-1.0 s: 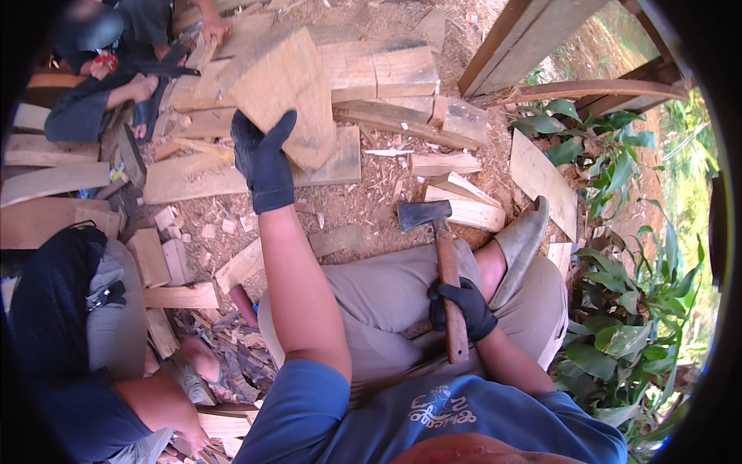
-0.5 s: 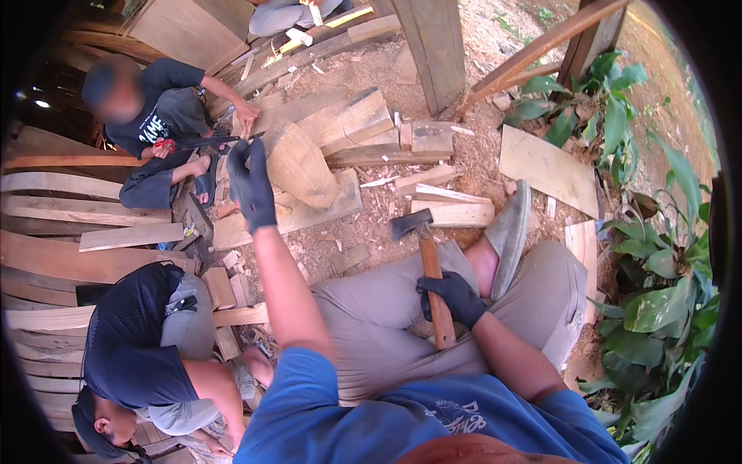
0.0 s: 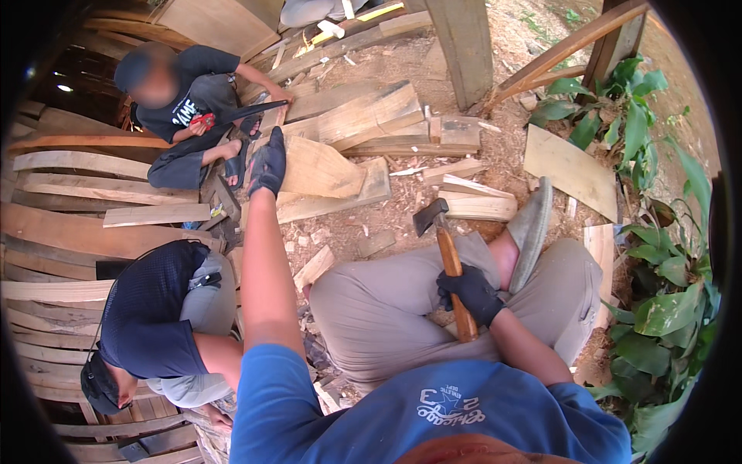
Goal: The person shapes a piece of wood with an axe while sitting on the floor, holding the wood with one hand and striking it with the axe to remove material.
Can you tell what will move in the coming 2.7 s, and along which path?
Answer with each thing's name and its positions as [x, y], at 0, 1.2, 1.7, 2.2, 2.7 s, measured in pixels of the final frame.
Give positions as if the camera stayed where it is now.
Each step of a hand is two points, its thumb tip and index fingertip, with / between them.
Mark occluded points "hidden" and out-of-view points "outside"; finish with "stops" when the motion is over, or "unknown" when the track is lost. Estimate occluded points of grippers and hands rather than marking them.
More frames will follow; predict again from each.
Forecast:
small axe with wooden handle: [450, 258] [374, 163] [394, 130] [376, 123] [362, 168]
right hand: [439, 277]/[441, 280] [365, 187]/[377, 192] [360, 167]/[378, 170] [361, 161]/[376, 167] [359, 193]/[375, 197]

